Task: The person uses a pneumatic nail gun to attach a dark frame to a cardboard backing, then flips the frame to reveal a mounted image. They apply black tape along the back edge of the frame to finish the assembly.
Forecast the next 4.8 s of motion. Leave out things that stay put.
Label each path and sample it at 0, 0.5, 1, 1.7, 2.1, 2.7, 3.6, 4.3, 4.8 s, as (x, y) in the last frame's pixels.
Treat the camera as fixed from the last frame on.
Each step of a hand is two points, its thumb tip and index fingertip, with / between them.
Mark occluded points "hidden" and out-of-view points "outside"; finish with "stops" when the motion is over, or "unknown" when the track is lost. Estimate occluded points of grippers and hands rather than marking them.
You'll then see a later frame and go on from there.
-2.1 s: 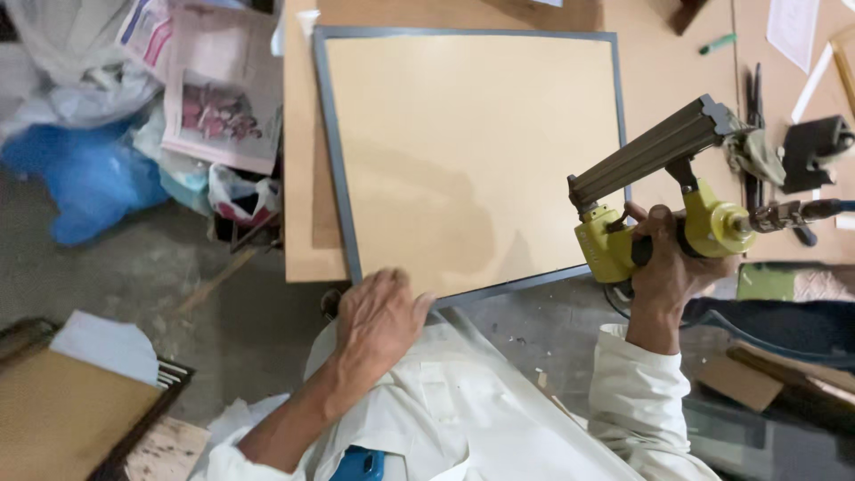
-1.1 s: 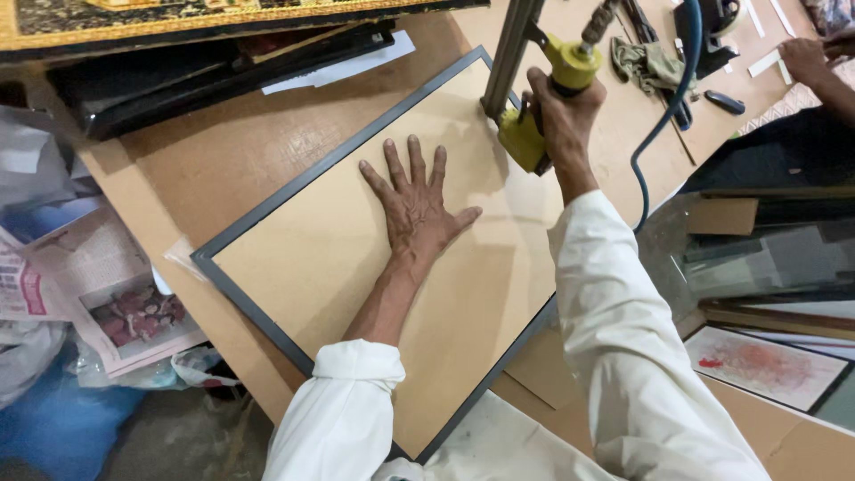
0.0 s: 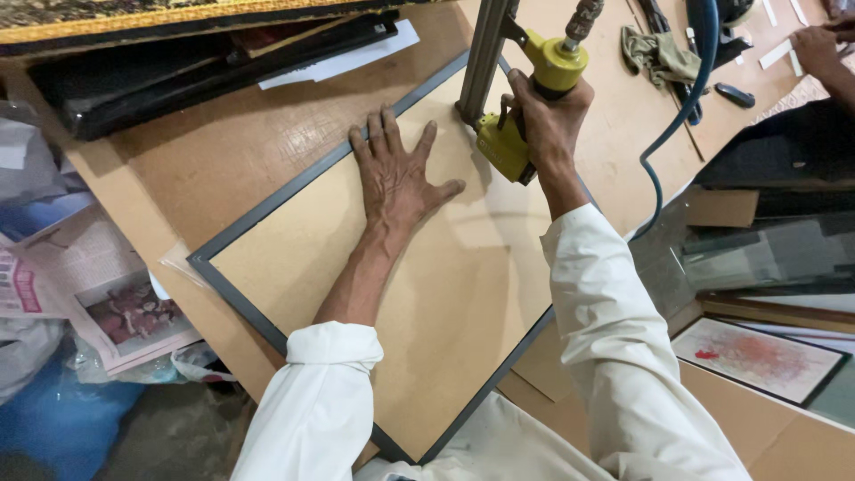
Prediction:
picture frame with gold front and dark-edged board back: (407, 254) (410, 251) (412, 248) (413, 249) (418, 248) (425, 244) (430, 254) (428, 249) (411, 247)
yellow pneumatic nail gun: (518, 94) (501, 81) (495, 78) (449, 120) (429, 163) (387, 162) (324, 251) (270, 251) (471, 307)
left hand: (463, 187)/(431, 121) (464, 185)/(431, 119) (464, 184)/(432, 119) (424, 206)/(385, 138) (401, 225)/(357, 159) (370, 235)/(325, 175) (302, 256)/(235, 205) (278, 258)/(201, 202) (274, 260)/(232, 213)
right hand: (512, 69)/(525, 76) (490, 48)/(505, 60) (486, 47)/(499, 53) (444, 92)/(456, 100) (428, 146)/(443, 142) (388, 150)/(406, 149) (329, 230)/(348, 226) (275, 231)/(292, 224) (475, 287)/(488, 289)

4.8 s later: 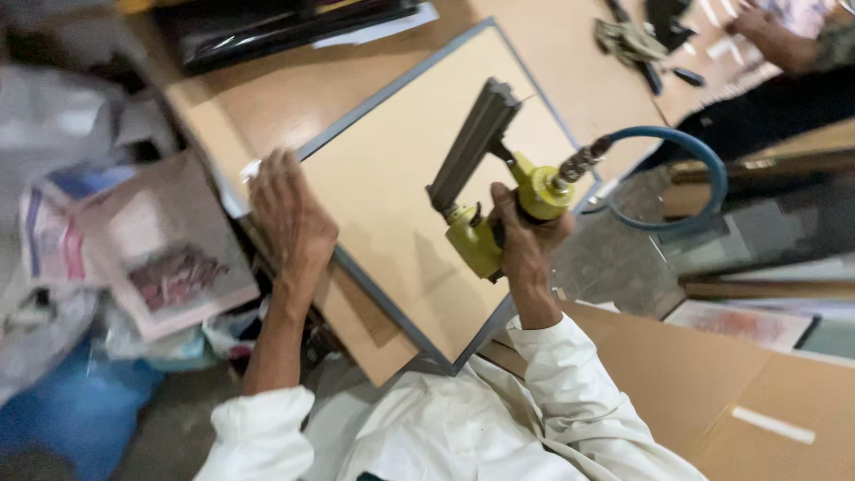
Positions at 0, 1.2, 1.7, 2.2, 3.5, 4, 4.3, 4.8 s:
picture frame with gold front and dark-edged board back: (430, 194) (464, 167) (464, 167) (469, 180) hidden hidden hidden (425, 177)
yellow pneumatic nail gun: (497, 194) (707, 134) (611, 108) (613, 69) stops
left hand: (319, 198)/(291, 149) (672, 119)/(650, 129) (571, 86)/(568, 102) (599, 196)/(585, 164) unknown
right hand: (496, 188)/(506, 193) (666, 223)/(705, 179) (605, 178)/(622, 122) (604, 152)/(594, 126) (634, 176)/(631, 168) (547, 220)/(538, 213) (506, 181)/(478, 157) (546, 237)/(523, 242)

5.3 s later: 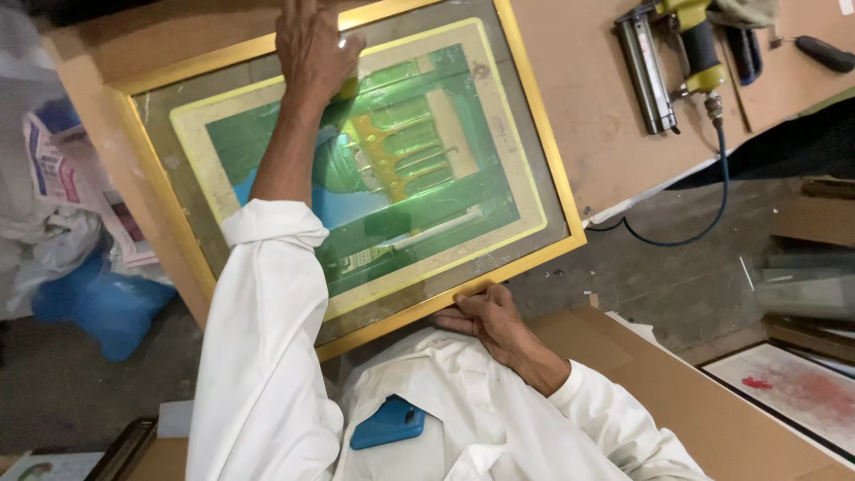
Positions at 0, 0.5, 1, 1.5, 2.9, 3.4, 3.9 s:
picture frame with gold front and dark-edged board back: (358, 167) (353, 175) (373, 172) (364, 164) (361, 150) (374, 110) (393, 51)
left hand: (370, 31)/(337, 2) (524, 151)/(509, 92) (366, 78)/(320, 32) (497, 127)/(466, 86) (380, 52)/outside unknown
right hand: (458, 296)/(449, 289) (547, 243)/(533, 248) (553, 234)/(539, 234) (556, 232)/(544, 235) (482, 283)/(464, 275) (488, 118)/(475, 120) (602, 211)/(591, 205)

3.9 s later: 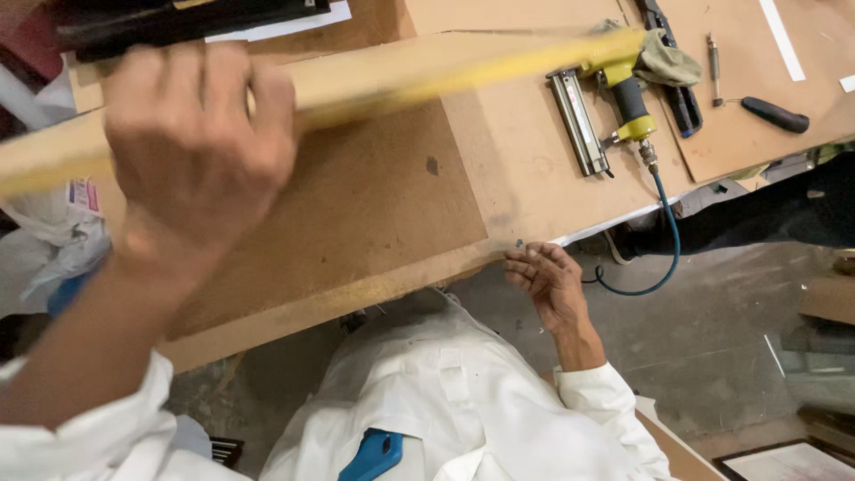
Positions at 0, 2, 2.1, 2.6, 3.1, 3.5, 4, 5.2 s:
picture frame with gold front and dark-edged board back: (321, 87) (320, 175) stops
left hand: (260, 94)/(242, 85) (294, 306)/(265, 305) (308, 273)/(285, 269) (352, 290)/(339, 272) (377, 319)/(367, 297) (414, 299)/(411, 277) (588, 327)/(594, 305) (780, 154)/(784, 146)
right hand: (535, 248)/(528, 242) (480, 3)/outside outside outside outside (554, 254)/(565, 244) (695, 323)/(710, 320) (603, 318)/(615, 324)

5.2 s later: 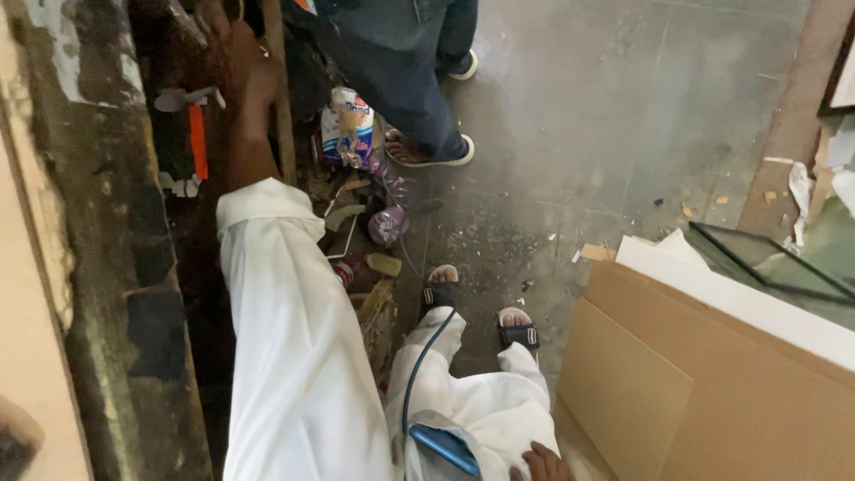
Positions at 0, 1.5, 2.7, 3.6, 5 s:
roll of black tape: hidden (575, 471) outside outside outside
left hand: (271, 4)/outside outside outside outside outside
right hand: (494, 437)/(511, 418) outside/(580, 444) outside outside outside

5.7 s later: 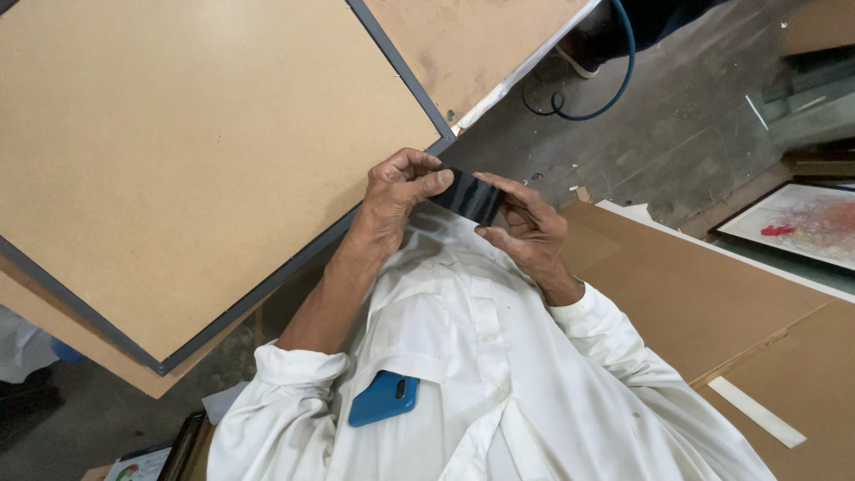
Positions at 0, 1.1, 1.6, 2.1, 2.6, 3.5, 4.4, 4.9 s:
roll of black tape: (468, 196) (467, 185) (475, 183) (499, 170) (513, 177) (549, 199) (537, 174) (554, 184)
left hand: (447, 174)/(442, 163) (481, 194)/(458, 155) (467, 182)/(434, 136) (514, 210)/(507, 181) (535, 199)/(501, 164) (527, 208)/(575, 194) (564, 188)/(519, 147) (539, 163)/(526, 155)
right hand: (479, 232)/(497, 180) (472, 228)/(488, 178) (472, 221)/(492, 178) (498, 209)/(519, 181) (513, 217)/(533, 178) (552, 227)/(558, 179) (539, 212)/(554, 171) (552, 216)/(577, 173)

